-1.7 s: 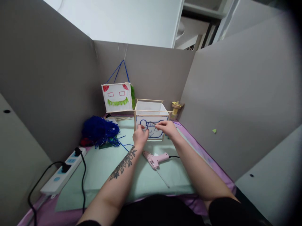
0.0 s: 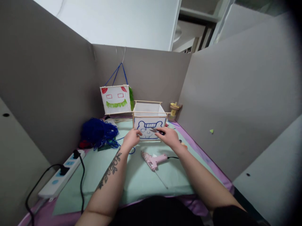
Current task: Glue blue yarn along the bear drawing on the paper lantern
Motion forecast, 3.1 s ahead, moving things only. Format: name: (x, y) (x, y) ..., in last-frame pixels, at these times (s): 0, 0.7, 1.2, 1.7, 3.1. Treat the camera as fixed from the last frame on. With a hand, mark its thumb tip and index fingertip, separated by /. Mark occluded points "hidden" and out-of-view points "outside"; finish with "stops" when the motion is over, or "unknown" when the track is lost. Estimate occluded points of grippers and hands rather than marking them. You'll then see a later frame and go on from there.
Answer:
blue yarn strand: (132, 151) (125, 148) stops
left hand: (138, 135)/(141, 135) (145, 129)/(143, 130) (145, 130)/(144, 130) (146, 130)/(145, 130) (145, 137)/(145, 137)
right hand: (156, 133)/(156, 129) (153, 133)/(154, 130) (151, 131)/(152, 133) stops

